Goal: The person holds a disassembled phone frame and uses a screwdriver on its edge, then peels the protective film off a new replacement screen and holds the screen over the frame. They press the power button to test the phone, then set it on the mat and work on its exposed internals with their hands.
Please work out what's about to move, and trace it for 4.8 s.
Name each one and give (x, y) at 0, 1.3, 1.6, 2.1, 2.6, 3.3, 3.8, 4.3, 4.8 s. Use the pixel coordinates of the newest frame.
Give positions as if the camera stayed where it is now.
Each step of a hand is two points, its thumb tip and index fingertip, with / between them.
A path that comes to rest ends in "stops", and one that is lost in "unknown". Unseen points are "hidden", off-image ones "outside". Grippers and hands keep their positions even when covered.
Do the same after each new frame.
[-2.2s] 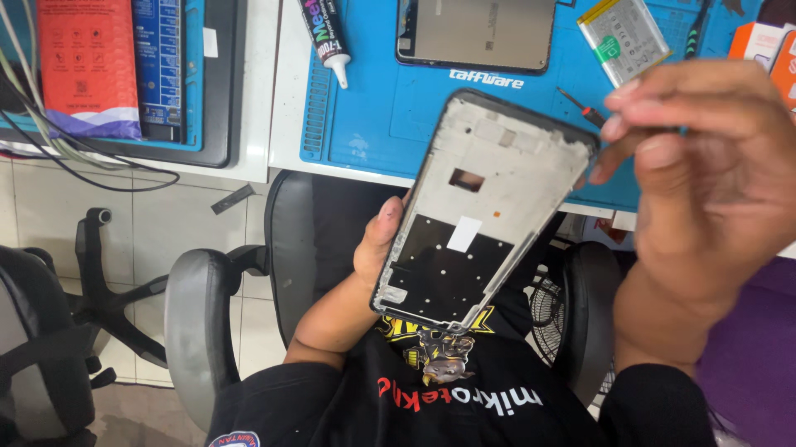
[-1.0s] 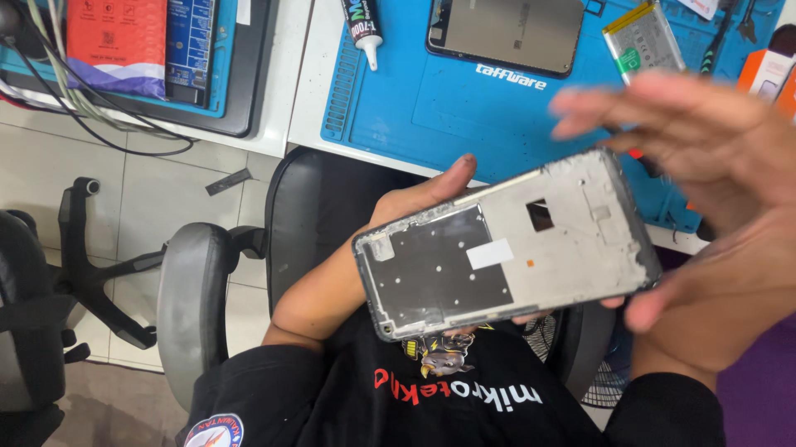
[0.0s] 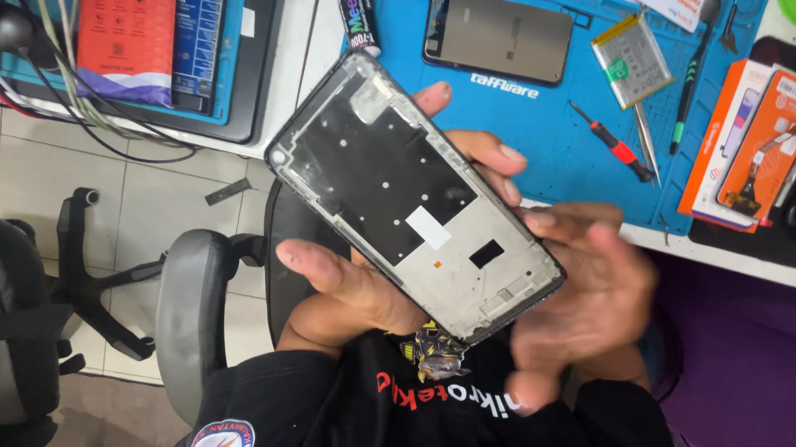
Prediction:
phone frame: (417, 205) (420, 230) (420, 201) (427, 189) (434, 185) (468, 209) (433, 177) (429, 171) (428, 173)
small white sticker: (428, 228) (460, 262) (448, 238) (451, 220) (451, 211) (477, 243) (446, 212) stops
left hand: (285, 270)/(435, 106) (341, 353)/(460, 159) (312, 256)/(478, 120) (318, 209)/(484, 115) (301, 182)/(476, 107) (340, 195)/(532, 134) (288, 179)/(501, 111) (297, 170)/(491, 108) (301, 180)/(485, 108)
right hand: (516, 365)/(626, 209) (566, 222)/(650, 173) (578, 198)/(644, 170) (583, 232)/(562, 199) (600, 321)/(542, 189) (559, 347)/(549, 220) (583, 365)/(552, 260) (505, 278)/(534, 267) (607, 251)/(574, 222)

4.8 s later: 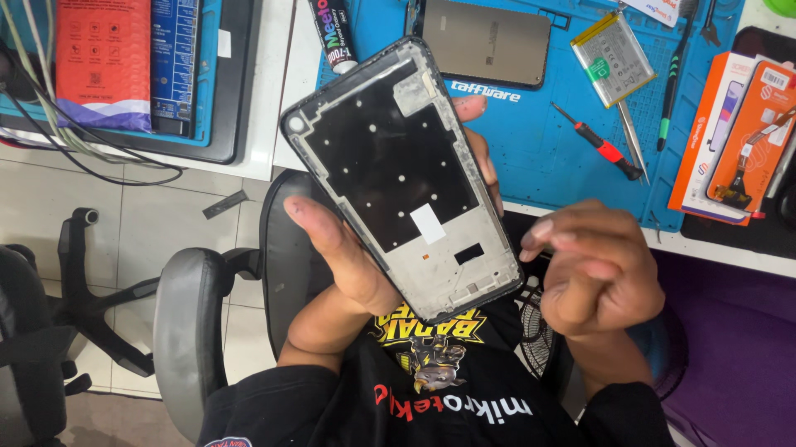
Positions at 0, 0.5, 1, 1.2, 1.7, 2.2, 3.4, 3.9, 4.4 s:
phone frame: (405, 189) (403, 201) (405, 200) (406, 200) (415, 197) (416, 203) (479, 178) (480, 190) (434, 139)
small white sticker: (428, 223) (437, 235) (438, 235) (438, 233) (444, 232) (447, 235) (472, 209) (470, 220) (436, 160)
left hand: (272, 208)/(463, 117) (317, 260)/(441, 111) (314, 257)/(458, 115) (319, 258)/(452, 120) (328, 241)/(474, 117) (339, 260)/(460, 120) (343, 144)/(533, 105) (368, 121)/(531, 111) (380, 83)/(481, 71)
right hand: (593, 256)/(561, 227) (505, 233)/(522, 223) (527, 211)/(525, 218) (524, 224)/(522, 221) (545, 199)/(536, 219) (514, 224)/(531, 221) (551, 206)/(557, 195) (573, 201)/(579, 199) (747, 169)/(755, 172)

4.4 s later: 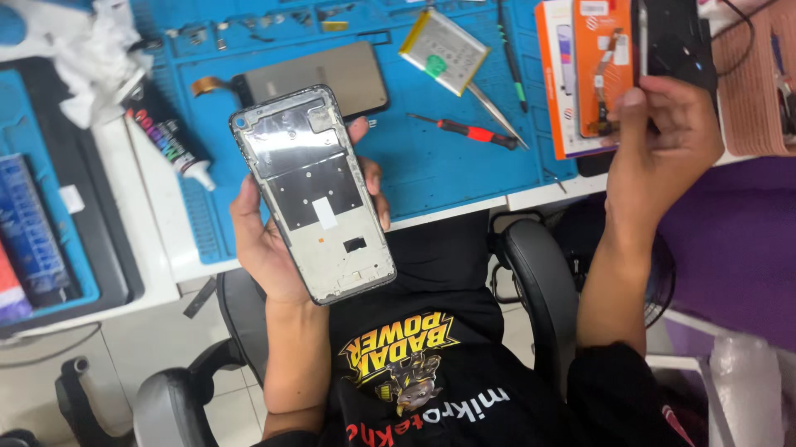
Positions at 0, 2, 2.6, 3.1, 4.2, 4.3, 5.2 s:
phone frame: (313, 195) (320, 198) (358, 209) (361, 214) (379, 197) (379, 200) (384, 215)
silver precision knife: (642, 43) hidden (568, 169) (525, 236) (504, 211) (505, 211) (547, 221)
small white sticker: (325, 212) (332, 220) (363, 237) (365, 245) (384, 233) (385, 236) (388, 252)
left hand: (235, 171)/(328, 115) (255, 216)/(338, 162) (275, 219)/(371, 168) (287, 245)/(384, 192) (310, 231)/(384, 180) (309, 234)/(375, 171) (312, 249)/(370, 174)

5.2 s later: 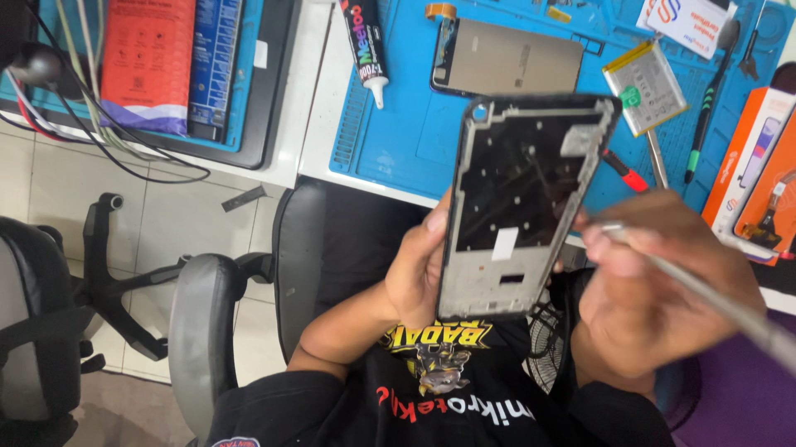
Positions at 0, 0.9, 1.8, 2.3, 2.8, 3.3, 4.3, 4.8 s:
phone frame: (519, 209) (512, 236) (509, 216) stops
silver precision knife: (703, 292) (586, 379) (670, 329) (655, 312) (654, 310) stops
left hand: (443, 205)/(518, 165) (438, 237)/(509, 194) (433, 205)/(526, 180) (442, 208)/(521, 172) (442, 207)/(519, 172) (441, 206)/(523, 173) (438, 208)/(519, 180) (438, 205)/(522, 173)
right hand: (617, 259)/(641, 243) (551, 369)/(554, 274) (573, 275)/(595, 257) (555, 264)/(579, 250) (549, 264)/(576, 247) stops

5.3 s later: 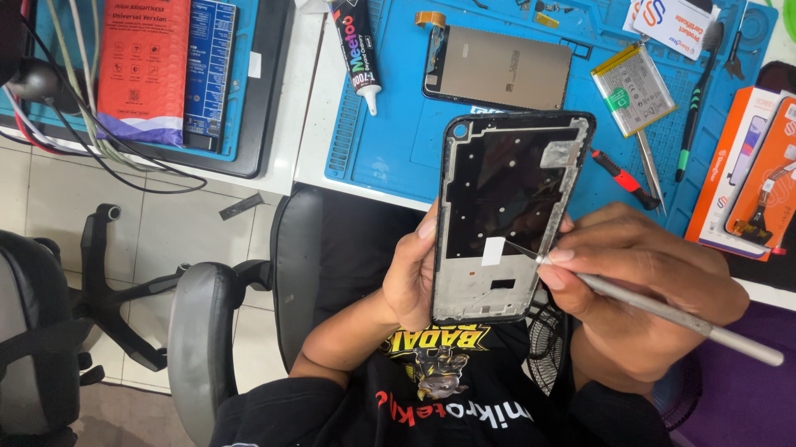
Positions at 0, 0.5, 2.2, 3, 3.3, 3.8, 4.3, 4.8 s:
phone frame: (506, 219) (503, 220) (497, 156) (458, 189) (461, 185) (476, 178) (512, 204) (501, 204)
silver precision knife: (647, 304) (645, 311) outside outside outside outside stops
left hand: (434, 210)/(516, 181) (435, 208)/(514, 173) (414, 131)/(517, 130) (442, 228)/(414, 116) (448, 226)/(422, 121) (461, 223)/(437, 124) (479, 249)/(460, 153) (470, 254)/(450, 155)
right hand: (539, 267)/(563, 244) (535, 281)/(557, 256) outside outside outside (785, 206)/(790, 199) outside (543, 273)/(626, 161)

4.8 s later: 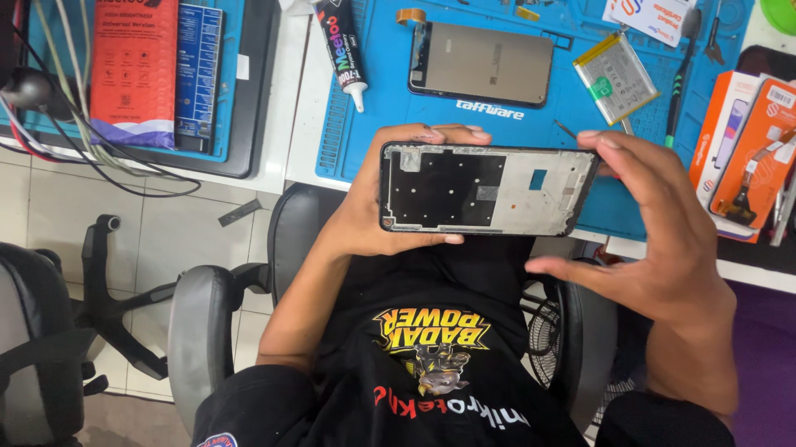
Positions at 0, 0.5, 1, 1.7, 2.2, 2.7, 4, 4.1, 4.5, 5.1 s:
phone frame: (485, 191) (462, 169) (469, 161) (460, 159) stops
replacement screen with orange film: (756, 155) (756, 155) (756, 155) (756, 155) (756, 155) (754, 160) (558, 259) (547, 278) (524, 309) (528, 287)
left hand: (462, 245)/(437, 147) (423, 218)/(408, 119) (422, 196)/(406, 109) (466, 232)/(474, 157) (461, 206)/(458, 191) (569, 266)/(557, 261) (458, 157)/(577, 112) (452, 177)/(567, 129) (451, 219)/(540, 165) (499, 229)/(564, 165)
right hand: (535, 262)/(608, 146) (495, 222)/(557, 138) (489, 206)/(542, 123) (726, 248)/outside (669, 228)/(787, 219) (673, 202)/outside (540, 321)/(637, 285) (580, 305)/(644, 281) (534, 242)/(565, 231) (558, 240)/(587, 232)

